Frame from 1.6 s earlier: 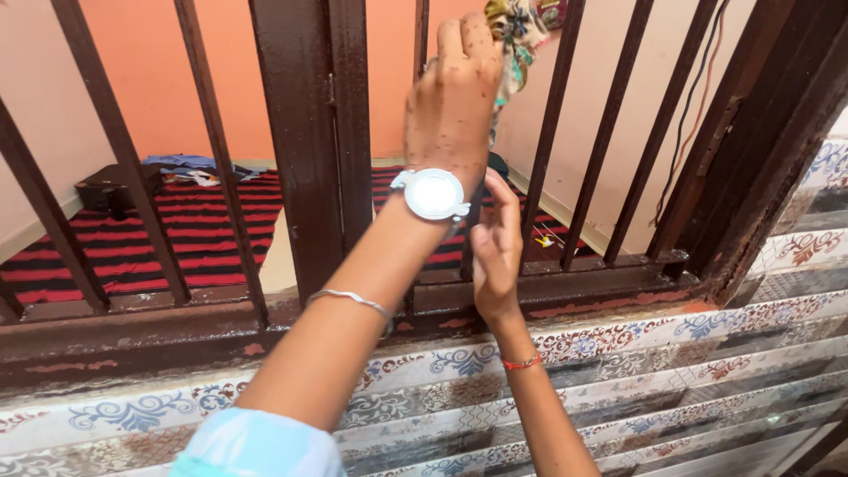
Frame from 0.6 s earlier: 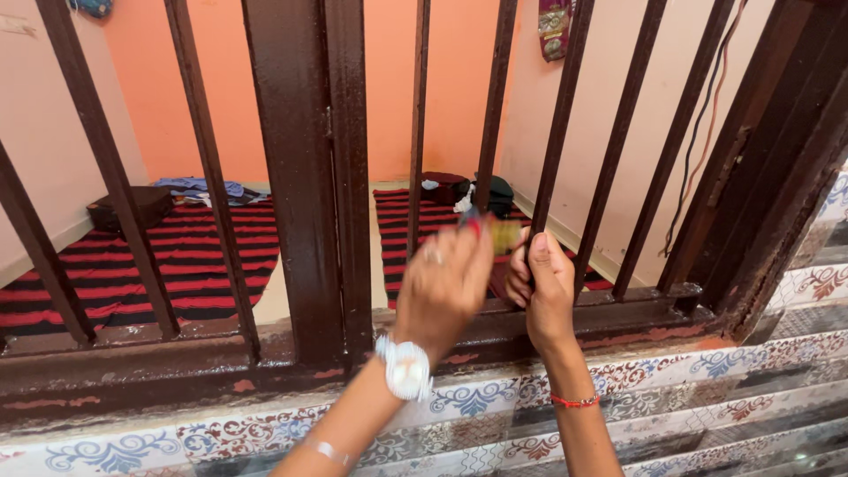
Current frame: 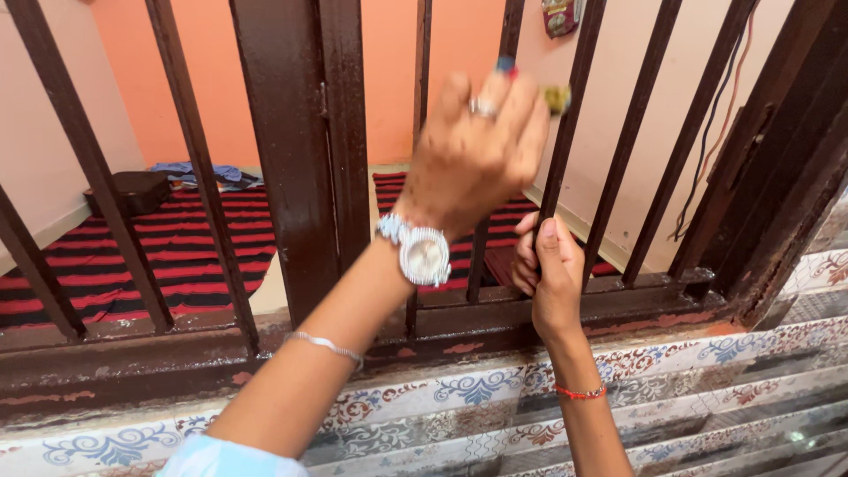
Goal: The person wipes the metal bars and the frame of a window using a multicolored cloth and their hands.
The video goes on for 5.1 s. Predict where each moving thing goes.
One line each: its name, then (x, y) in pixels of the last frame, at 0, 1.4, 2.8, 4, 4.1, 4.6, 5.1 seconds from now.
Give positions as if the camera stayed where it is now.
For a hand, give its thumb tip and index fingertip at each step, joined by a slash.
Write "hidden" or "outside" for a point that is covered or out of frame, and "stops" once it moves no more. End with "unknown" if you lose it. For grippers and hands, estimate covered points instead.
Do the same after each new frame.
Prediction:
multicolored cloth: (533, 87) (448, 122) (465, 325) (449, 330) (473, 327) (581, 314) (500, 317)
left hand: (533, 103)/(524, 88) (427, 125)/(428, 92) (455, 348)/(457, 315) (431, 269)/(432, 224) (430, 270)/(436, 227) (426, 269)/(450, 240) (434, 280)/(443, 238)
right hand: (552, 221)/(522, 233) (512, 237)/(516, 233) (507, 239)/(515, 231) (444, 342)/(452, 324) (415, 362)/(422, 338) (588, 320)/(589, 307) (492, 325)/(500, 323)

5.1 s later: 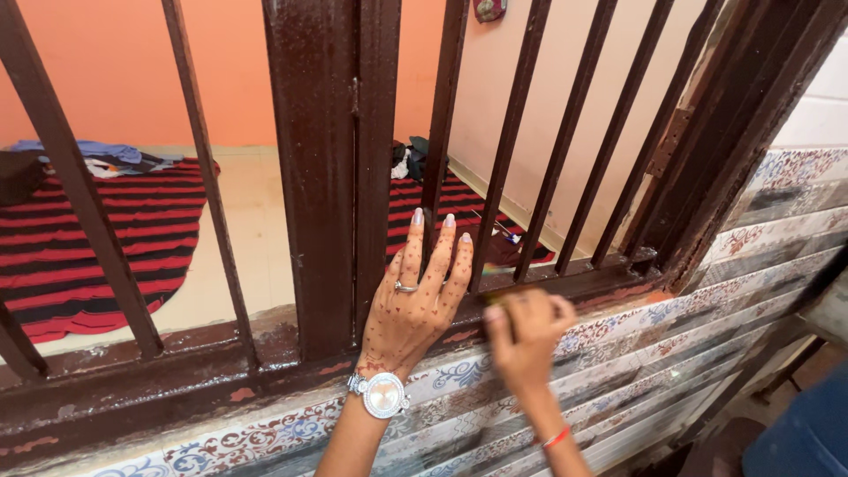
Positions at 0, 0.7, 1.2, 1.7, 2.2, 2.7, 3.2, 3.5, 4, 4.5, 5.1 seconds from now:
multicolored cloth: (500, 301) (619, 269) (564, 283) (546, 286) (526, 290) (503, 294) (479, 300) (476, 298) (470, 294) (465, 290) (580, 236)
left hand: (451, 273)/(463, 232) (456, 273)/(446, 255) (455, 271)/(443, 265) (451, 279)/(445, 263) (456, 273)/(443, 263) (450, 277)/(444, 265) (450, 281)/(443, 270) (450, 283)/(444, 274) stops
right hand: (494, 309)/(498, 306) (624, 282)/(627, 272) (555, 294)/(566, 292) (444, 362)/(452, 321) (609, 284)/(609, 272) (483, 343)/(501, 294) (471, 349)/(480, 306) (588, 301)/(586, 274) (573, 299)/(590, 269) (443, 356)/(469, 303) (610, 228)/(612, 213)

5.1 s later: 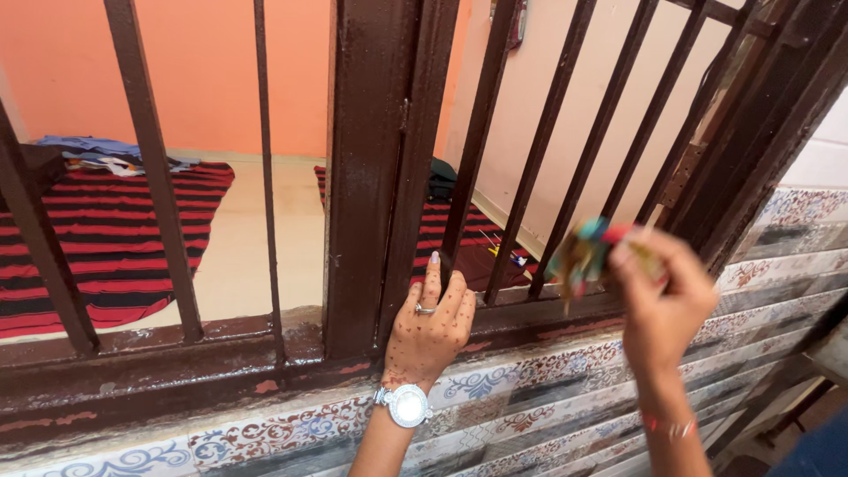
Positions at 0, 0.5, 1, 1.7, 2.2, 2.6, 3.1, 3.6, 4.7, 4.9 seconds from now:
multicolored cloth: (592, 257) (574, 155) (527, 271) (654, 100) (644, 115) (592, 231) (724, 205) (688, 88) (599, 296) (619, 304)
right hand: (621, 252)/(623, 238) (597, 113)/(582, 138) (541, 271)/(546, 268) (653, 81)/(652, 95) (638, 102)/(635, 112) (583, 231)/(585, 223) (740, 190)/(739, 184) (683, 90)/(677, 96) (607, 308)/(618, 266) (626, 302)/(627, 273)

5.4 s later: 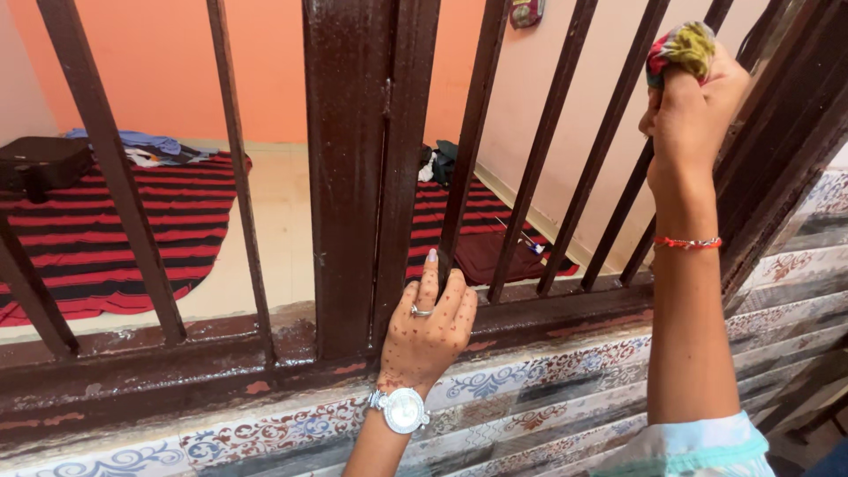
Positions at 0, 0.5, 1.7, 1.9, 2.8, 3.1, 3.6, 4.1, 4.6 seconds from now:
multicolored cloth: (681, 54) (635, 159) (619, 66) (591, 131) (603, 178) (547, 55) (514, 149) (486, 244) (513, 342)
left hand: (462, 296)/(460, 287) (463, 304)/(463, 289) (464, 320)/(467, 299) (461, 317)/(464, 295) (467, 335)/(464, 290) stops
right hand: (674, 55)/(664, 58) (633, 163)/(617, 153) (618, 67)/(606, 62) (591, 143)/(586, 129) (594, 139)/(690, 96) (560, 60)/outside (529, 153)/(511, 66) (497, 253)/(484, 186) (503, 322)/(488, 286)

